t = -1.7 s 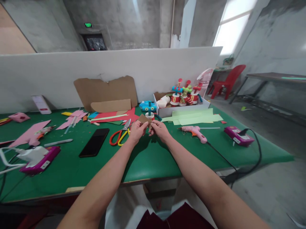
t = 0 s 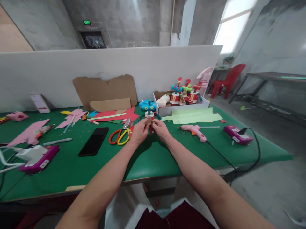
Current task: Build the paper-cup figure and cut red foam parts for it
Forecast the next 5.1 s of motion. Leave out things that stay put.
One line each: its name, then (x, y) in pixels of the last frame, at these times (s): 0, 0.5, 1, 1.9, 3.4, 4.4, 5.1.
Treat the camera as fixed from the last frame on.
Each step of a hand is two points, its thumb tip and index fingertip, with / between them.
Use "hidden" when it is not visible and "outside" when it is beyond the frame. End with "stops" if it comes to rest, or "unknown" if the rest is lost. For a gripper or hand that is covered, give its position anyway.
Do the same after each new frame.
small brown cardboard piece: (149, 123) (145, 119) stops
left hand: (151, 124)/(150, 124) (147, 119)/(143, 124) stops

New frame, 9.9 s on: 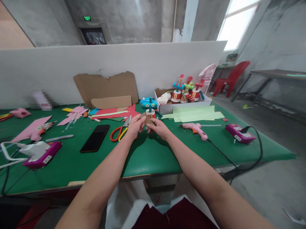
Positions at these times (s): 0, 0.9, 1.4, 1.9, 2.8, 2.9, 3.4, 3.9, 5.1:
right hand: (145, 125)/(146, 123) (147, 123)/(149, 124) (146, 122)/(147, 124) (147, 121)/(149, 124) (149, 121)/(149, 121) stops

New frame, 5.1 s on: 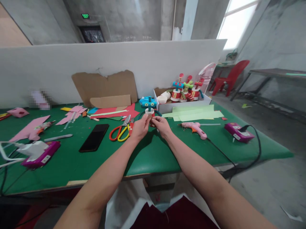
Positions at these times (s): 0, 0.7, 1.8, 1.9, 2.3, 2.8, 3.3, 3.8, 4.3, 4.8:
left hand: (149, 119)/(148, 122) (148, 116)/(145, 119) (147, 116)/(144, 121) (146, 116)/(144, 121) (147, 119)/(147, 122) (147, 116)/(145, 121) (147, 117)/(147, 121) (150, 118)/(149, 122) (142, 113)/(141, 119) (141, 112)/(140, 118)
right hand: (149, 119)/(151, 121) (147, 121)/(148, 121) (146, 123)/(147, 122) (146, 123)/(147, 122) (147, 122)/(149, 123) (149, 121)/(149, 122) (149, 120)/(149, 122) (152, 119)/(152, 121) (162, 115)/(163, 116) (157, 119)/(158, 120)

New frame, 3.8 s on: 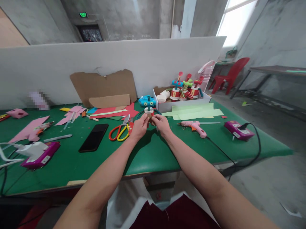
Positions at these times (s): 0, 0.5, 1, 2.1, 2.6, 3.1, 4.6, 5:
small brown cardboard piece: (149, 118) (146, 116) (146, 115) (150, 123) (151, 122) (152, 128) stops
left hand: (150, 117)/(149, 121) (141, 112)/(141, 118) (141, 111)/(140, 118) (149, 117)/(145, 122) (143, 112)/(143, 117) (153, 119)/(145, 124) (149, 123)/(147, 126) (150, 123)/(148, 125)
right hand: (152, 117)/(152, 120) (162, 114)/(162, 115) (156, 118)/(157, 119) (154, 111)/(156, 116) (148, 117)/(154, 122) (146, 121)/(153, 124) stops

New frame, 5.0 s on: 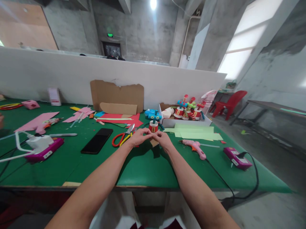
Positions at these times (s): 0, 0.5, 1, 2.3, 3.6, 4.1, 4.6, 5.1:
small brown cardboard piece: (154, 142) (155, 136) (155, 137) (158, 132) (151, 131) (151, 131) (152, 132) (153, 136)
left hand: (153, 135)/(151, 137) (149, 131)/(149, 134) (153, 130)/(150, 133) (154, 135)/(151, 139) (150, 127)/(146, 130) (150, 126)/(146, 129) (150, 127)/(146, 130) (152, 131)/(148, 133)
right hand: (150, 133)/(156, 139) (153, 129)/(158, 136) (153, 129)/(158, 136) (159, 125)/(162, 133) (162, 131)/(161, 132) (156, 137)/(157, 139) (161, 138)/(158, 138) (158, 128)/(156, 133)

